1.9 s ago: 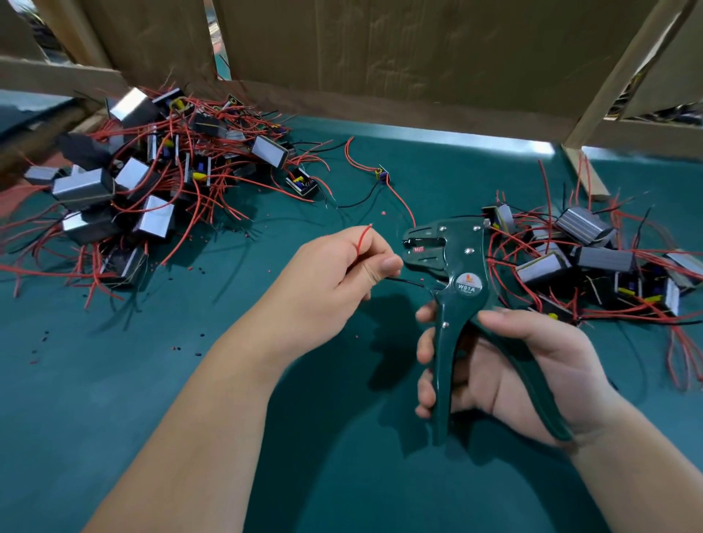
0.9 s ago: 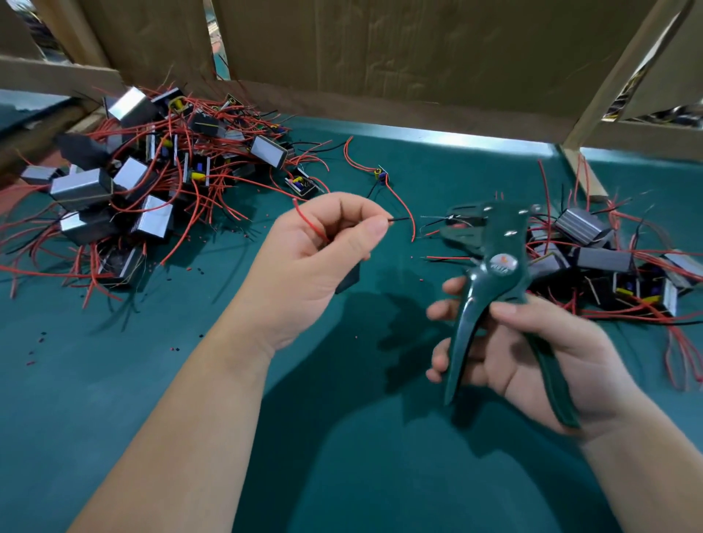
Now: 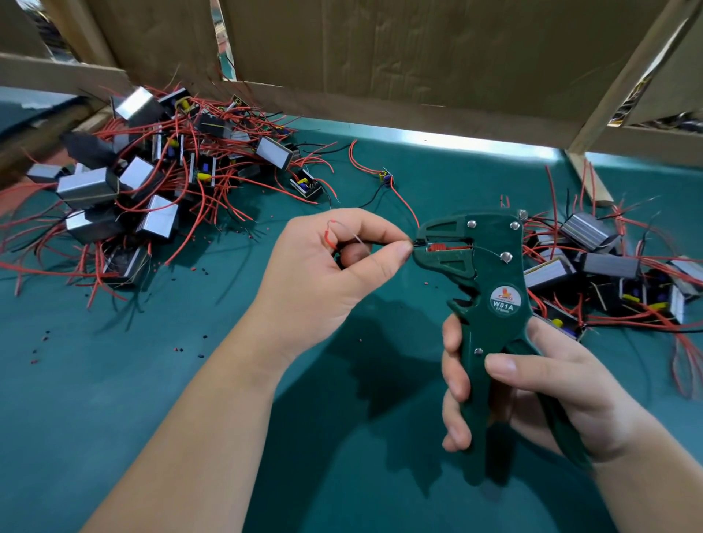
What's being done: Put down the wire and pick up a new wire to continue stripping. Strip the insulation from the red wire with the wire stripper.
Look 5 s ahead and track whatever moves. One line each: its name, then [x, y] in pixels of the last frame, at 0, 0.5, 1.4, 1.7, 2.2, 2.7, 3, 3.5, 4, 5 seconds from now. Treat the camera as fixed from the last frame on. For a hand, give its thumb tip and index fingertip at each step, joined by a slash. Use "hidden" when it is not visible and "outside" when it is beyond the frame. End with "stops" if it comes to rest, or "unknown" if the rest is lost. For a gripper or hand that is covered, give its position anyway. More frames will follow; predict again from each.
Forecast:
green wire stripper: [498, 302] [496, 284] [511, 269] [503, 277] [626, 237] [609, 244] [596, 244] [585, 248] [575, 249] [579, 248]
metal-cased module with red and black wires: [337, 255] [371, 261] [435, 238] [435, 245] hidden hidden hidden hidden hidden hidden
metal-cased module with red and black wires: [204, 170] [204, 170] [204, 170] [204, 170] [204, 170] [216, 193] [221, 195] [221, 202] [358, 270] [386, 278]
left hand: [407, 248]/[409, 252] [373, 276]/[391, 235] [472, 299]/[463, 295] [444, 307]/[429, 347] [333, 241]/[305, 211] [272, 244]/[241, 226] [279, 226]/[262, 193] [291, 213]/[263, 193] [355, 218]/[359, 249] [379, 227]/[365, 202]
right hand: [478, 361]/[444, 341] [489, 305]/[436, 312] [553, 283]/[423, 281] [558, 276]/[414, 269] [641, 242]/[541, 217] [624, 254]/[532, 222] [623, 255]/[510, 231] [611, 270]/[511, 230] [595, 268]/[511, 237] [566, 264]/[513, 237]

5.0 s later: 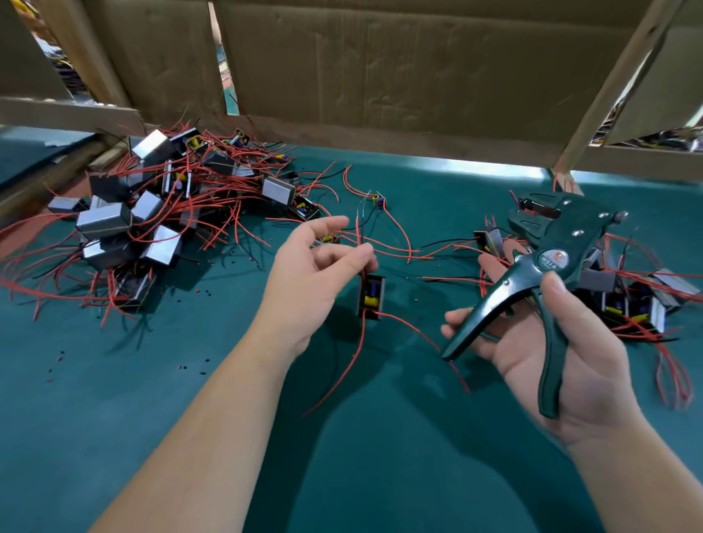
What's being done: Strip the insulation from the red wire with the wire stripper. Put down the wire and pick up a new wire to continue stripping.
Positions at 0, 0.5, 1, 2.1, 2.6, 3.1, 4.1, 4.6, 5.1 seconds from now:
green wire stripper: [547, 265] [506, 282] [490, 287] [458, 312] [461, 312] [462, 312] [459, 303] [459, 308] [457, 314]
metal-cased module with red and black wires: [371, 297] [366, 324] [364, 316] [328, 304] [331, 302] [336, 300] [341, 300] [331, 276] [324, 278]
left hand: [368, 249]/[353, 226] [409, 284]/[413, 289] [381, 261]/[385, 273] [377, 250]/[378, 259] [378, 249]/[380, 258] [380, 256]/[385, 255] [377, 252]/[372, 266] [387, 257]/[392, 271] [386, 259]/[382, 273]
right hand: [535, 280]/[489, 256] [494, 336]/[431, 286] [473, 338]/[421, 291] [440, 362]/[407, 351] [444, 359]/[409, 352] [443, 350]/[415, 353] [469, 344]/[403, 335] [448, 358]/[404, 347] [448, 365]/[409, 355]

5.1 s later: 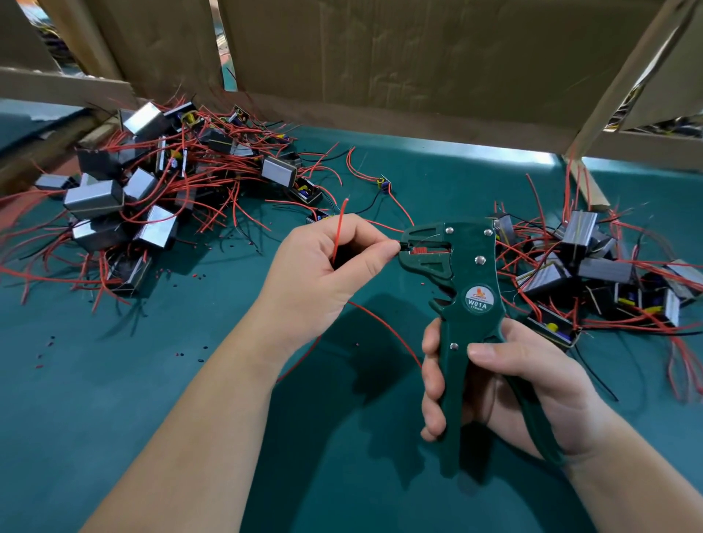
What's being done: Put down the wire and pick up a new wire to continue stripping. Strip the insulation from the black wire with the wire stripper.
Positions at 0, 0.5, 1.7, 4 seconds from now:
green wire stripper: [473, 303] [474, 300] [567, 244] hidden
metal-cased module with red and black wires: [343, 259] [363, 318] hidden [607, 266]
left hand: [396, 244]/[392, 259] [384, 228]/[390, 229] [301, 194]/[342, 207] unknown
right hand: [464, 358]/[419, 345] [457, 325]/[426, 346] [513, 292]/[500, 265] unknown

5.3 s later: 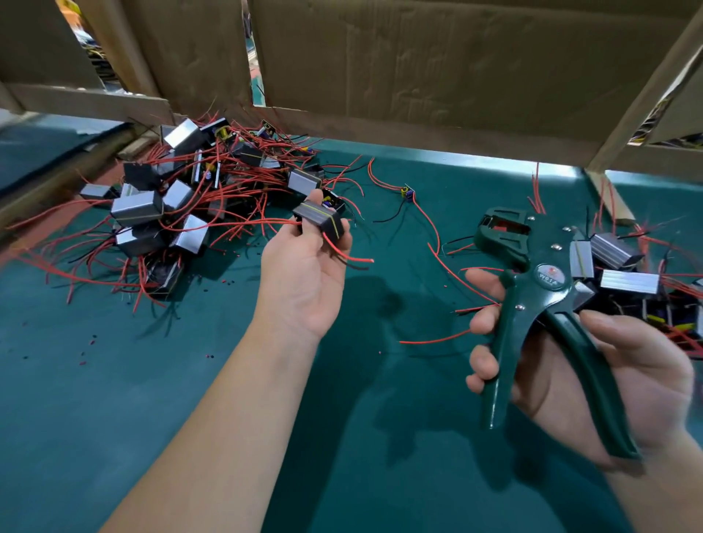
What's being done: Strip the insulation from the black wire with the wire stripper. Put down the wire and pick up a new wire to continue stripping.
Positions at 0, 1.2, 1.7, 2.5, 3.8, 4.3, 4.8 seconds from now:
green wire stripper: hidden [580, 276] [560, 276] [535, 293] hidden hidden hidden
metal-cased module with red and black wires: hidden [473, 331] [431, 319] [383, 278] hidden hidden hidden

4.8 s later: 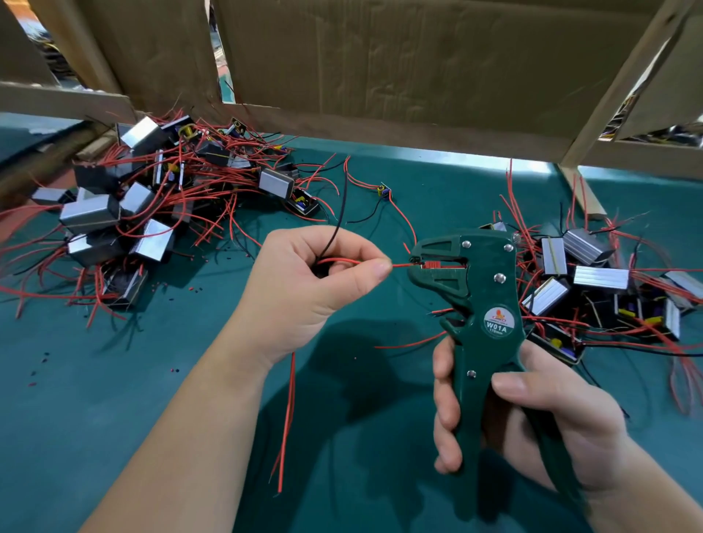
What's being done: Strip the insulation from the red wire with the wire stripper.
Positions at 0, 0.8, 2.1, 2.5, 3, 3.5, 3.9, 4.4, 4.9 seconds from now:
green wire stripper: hidden [518, 294] [484, 317] [490, 320] [506, 314] [507, 296] [514, 293] [499, 299] [491, 296]
metal-cased module with red and black wires: hidden [338, 291] [350, 298] [349, 302] [360, 295] [330, 295] [343, 283] [407, 299] [429, 283]

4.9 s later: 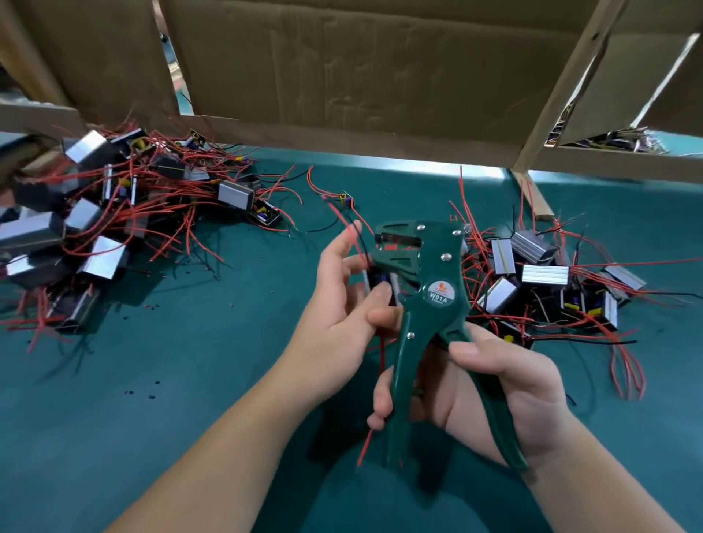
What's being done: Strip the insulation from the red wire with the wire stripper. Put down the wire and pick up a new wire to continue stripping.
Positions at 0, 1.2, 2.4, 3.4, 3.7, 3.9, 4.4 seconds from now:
green wire stripper: [435, 298] [512, 267] [496, 271] [477, 275] [466, 279] [464, 281] [470, 278]
metal-cased module with red and black wires: [31, 233] [31, 233] [360, 318] [314, 239] [303, 245] [298, 245] [297, 275]
left hand: [389, 286]/[373, 226] [164, 249]/[180, 221] [350, 330]/[383, 278] [306, 244]/[295, 228] [327, 260]/[293, 220] [305, 234]/[276, 215] [284, 231]/[303, 229]
right hand: [437, 339]/[355, 314] [482, 310]/[450, 242] [480, 305]/[438, 248] [481, 319]/[416, 257] [470, 322]/[406, 263] [470, 321]/[405, 264] [475, 318]/[409, 261]

